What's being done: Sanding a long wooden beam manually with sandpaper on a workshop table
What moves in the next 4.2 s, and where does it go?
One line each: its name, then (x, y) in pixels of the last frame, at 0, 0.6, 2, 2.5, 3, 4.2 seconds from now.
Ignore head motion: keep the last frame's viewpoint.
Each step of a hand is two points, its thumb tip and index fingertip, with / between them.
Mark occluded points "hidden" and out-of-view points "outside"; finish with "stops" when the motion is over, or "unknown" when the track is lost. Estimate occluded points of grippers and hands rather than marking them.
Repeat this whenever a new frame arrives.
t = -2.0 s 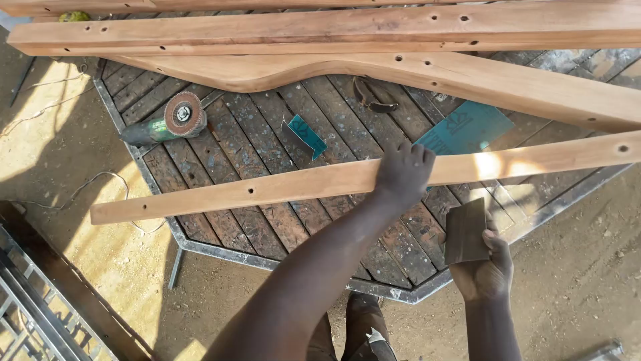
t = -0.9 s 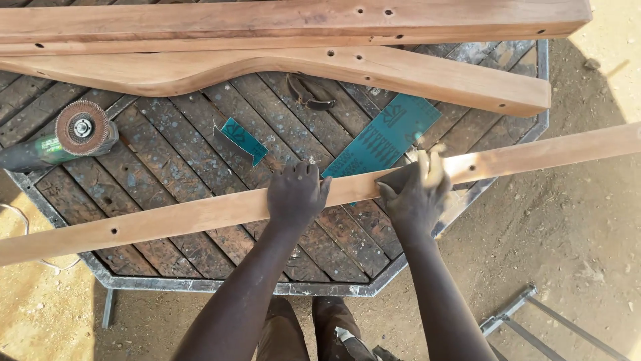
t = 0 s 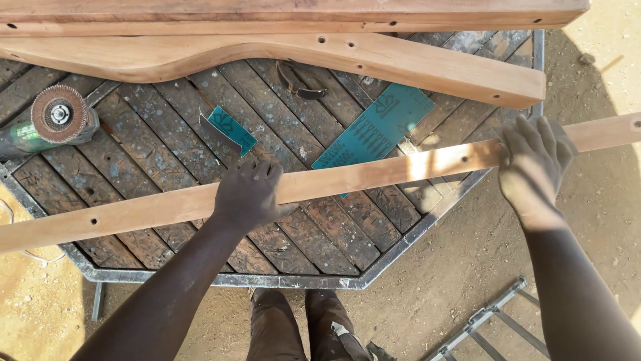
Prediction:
long curved wooden beam: (330, 182) (317, 183) (318, 194) (325, 191) (320, 191) (308, 195)
folded dark sandpaper piece: (531, 140) (378, 173) (393, 178) (436, 172) (407, 187) (334, 201)
left hand: (296, 209)/(275, 166) (281, 204)/(271, 174) (285, 210)/(276, 174) stops
right hand: (501, 145)/(504, 127) (356, 191)/(356, 177) (388, 208)/(375, 177) (418, 186)/(420, 167) (381, 190)/(387, 177) (333, 222)/(320, 192)

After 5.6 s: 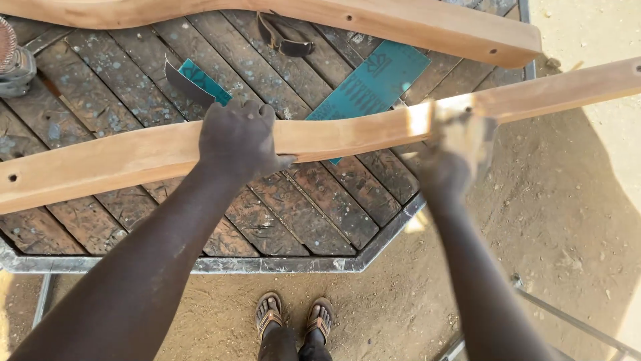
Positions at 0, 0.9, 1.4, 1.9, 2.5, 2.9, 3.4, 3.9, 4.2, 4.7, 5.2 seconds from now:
long curved wooden beam: (316, 139) (340, 136) (344, 137) (343, 135) (343, 137) (345, 137) (342, 138) (351, 133) (347, 134) (354, 129) (372, 124)
folded dark sandpaper piece: (463, 125) (433, 135) (569, 99) (527, 106) (430, 139) (439, 137) (484, 120) (587, 96) (381, 130) (561, 74) (504, 65)
left hand: (295, 155)/(259, 123) (328, 138)/(321, 123) (341, 159)/(322, 116) (329, 138)/(323, 122) (329, 138)/(322, 124) (329, 139)/(321, 122) (337, 155)/(320, 122) (347, 145)/(325, 121) (341, 126)/(329, 115) (363, 143)/(328, 112) (433, 119)/(407, 123)
right hand: (434, 139)/(443, 111) (408, 163)/(395, 134) (534, 102)/(539, 84) (494, 116)/(492, 103) (401, 165)/(397, 128) (394, 161)/(395, 132) (450, 137)/(456, 115) (532, 121)/(537, 108) (360, 165)/(359, 129) (562, 103)/(537, 73) (511, 64)/(492, 32)

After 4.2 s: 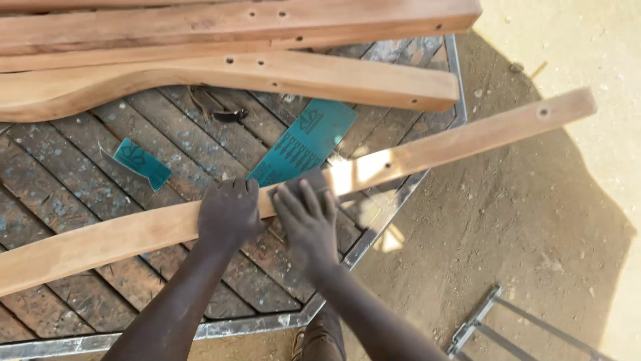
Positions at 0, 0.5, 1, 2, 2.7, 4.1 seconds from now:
long curved wooden beam: (268, 202) (281, 191) (291, 190) (386, 144) (479, 156) (506, 151)
folded dark sandpaper piece: (306, 191) (458, 135) (411, 124) (546, 110) (630, 89) outside
left hand: (261, 196)/(249, 186) (290, 203)/(253, 179) (354, 176)/(326, 184) (492, 141)/(486, 106) (539, 137)/(528, 105) (570, 96)/(541, 111)
right hand: (288, 225)/(283, 193) (464, 160)/(435, 137) (417, 124)/(396, 94) (543, 105)/(526, 98) outside/(619, 99) outside/(626, 55)

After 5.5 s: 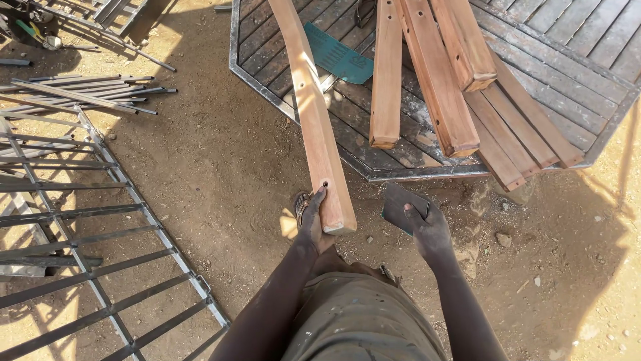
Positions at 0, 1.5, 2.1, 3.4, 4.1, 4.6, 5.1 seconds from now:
long curved wooden beam: (299, 55) (302, 32) (305, 39) (294, 34) (309, 48) (326, 24) outside
folded dark sandpaper piece: (403, 207) (408, 206) (414, 206) (335, 127) (382, 114) (412, 195) (423, 201)
left hand: (324, 186)/(339, 190) (355, 184)/(350, 182) (353, 182)/(358, 184) (335, 168)/(367, 167) (344, 143)/(366, 166) (363, 155)/(355, 155) (372, 185)/(401, 152)
right hand: (407, 208)/(404, 199) (412, 206)/(409, 197) (418, 204)/(414, 199) (333, 148)/(324, 132) (386, 112)/(378, 120) (392, 208)/(411, 200) (408, 209)/(425, 185)

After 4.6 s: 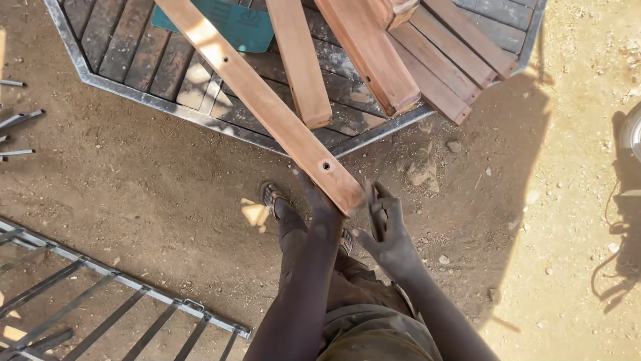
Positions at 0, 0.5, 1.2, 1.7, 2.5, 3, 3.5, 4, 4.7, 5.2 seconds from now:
long curved wooden beam: (177, 10) outside outside outside outside outside outside outside (218, 42) (227, 42)
folded dark sandpaper piece: (372, 209) (385, 207) (358, 222) (343, 235) (349, 233) (332, 235) (356, 232) (341, 224) (361, 221) (365, 224)
left hand: (300, 169)/(291, 160) (323, 197)/(343, 155) (332, 205)/(350, 187) (330, 198)/(349, 183) (332, 200)/(351, 180) (335, 200)/(351, 178) (334, 200)/(353, 177) (335, 205)/(358, 180) (338, 210)/(359, 188) (337, 210)/(358, 187)
right hand: (355, 231)/(372, 215) (373, 225)/(381, 185) (322, 228)/(345, 197) (312, 233)/(337, 206) (318, 231)/(343, 204) (305, 238)/(327, 211) (334, 231)/(369, 212) (323, 230)/(358, 210) (337, 234)/(373, 212) (336, 235)/(375, 214)

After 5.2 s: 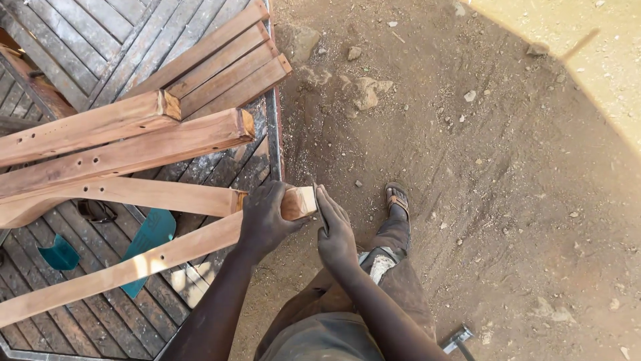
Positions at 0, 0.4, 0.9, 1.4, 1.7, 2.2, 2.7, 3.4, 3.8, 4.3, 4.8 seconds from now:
long curved wooden beam: (94, 283) (103, 279) (99, 272) (61, 286) (45, 301) (65, 316) (107, 317) (129, 322) (137, 305) (134, 308) (99, 324)
folded dark sandpaper piece: (322, 206) (338, 217) (327, 211) (329, 205) (287, 202) (252, 225) (242, 224) (206, 253) (207, 258) (219, 248) (263, 240)
left hand: (306, 223)/(291, 196) (309, 224)/(291, 195) (292, 181)/(294, 189) (236, 202)/(238, 209) (198, 226)/(188, 226) (198, 255)/(199, 274) (219, 259)/(242, 219) (214, 276)/(232, 236) (228, 259)/(245, 219) (220, 270)/(242, 226) (250, 269)/(255, 226)
right hand: (324, 236)/(313, 193) (339, 237)/(333, 204) (329, 233)/(326, 192) (335, 229)/(330, 196) (282, 216)/(278, 188) (278, 247)/(244, 239) (264, 234)/(252, 238) (235, 256)/(221, 259) (236, 260)/(214, 267) (244, 258)/(230, 258) (290, 258)/(269, 246)

